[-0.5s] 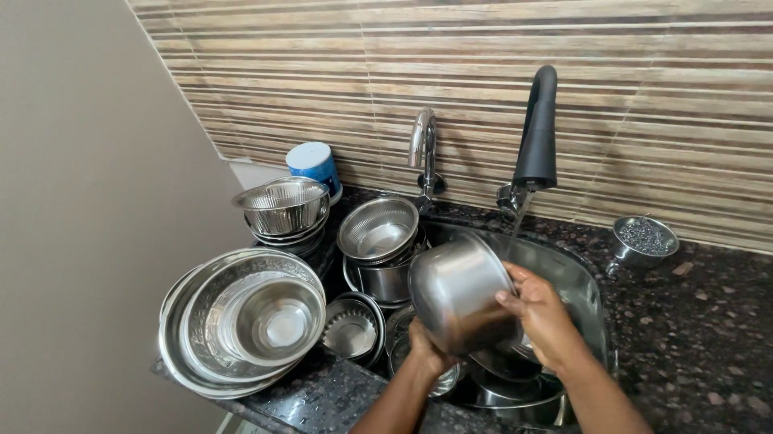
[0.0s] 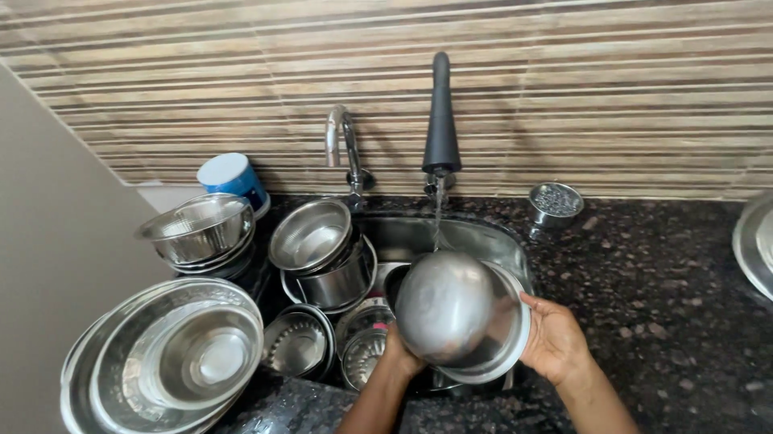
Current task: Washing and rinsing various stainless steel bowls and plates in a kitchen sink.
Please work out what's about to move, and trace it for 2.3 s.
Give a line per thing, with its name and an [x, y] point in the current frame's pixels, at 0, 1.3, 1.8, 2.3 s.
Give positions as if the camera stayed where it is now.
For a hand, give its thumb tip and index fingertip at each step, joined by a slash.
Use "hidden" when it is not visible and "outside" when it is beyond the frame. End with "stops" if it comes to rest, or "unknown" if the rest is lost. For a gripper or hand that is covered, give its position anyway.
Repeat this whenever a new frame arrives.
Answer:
deep stainless steel bowl with flat rim: [460, 315] outside hidden hidden
left hand: [412, 305]/[436, 297] [407, 300]/[417, 300] [408, 298]/[417, 300] [395, 276]/[390, 259]
right hand: [525, 295]/[504, 297] outside unknown

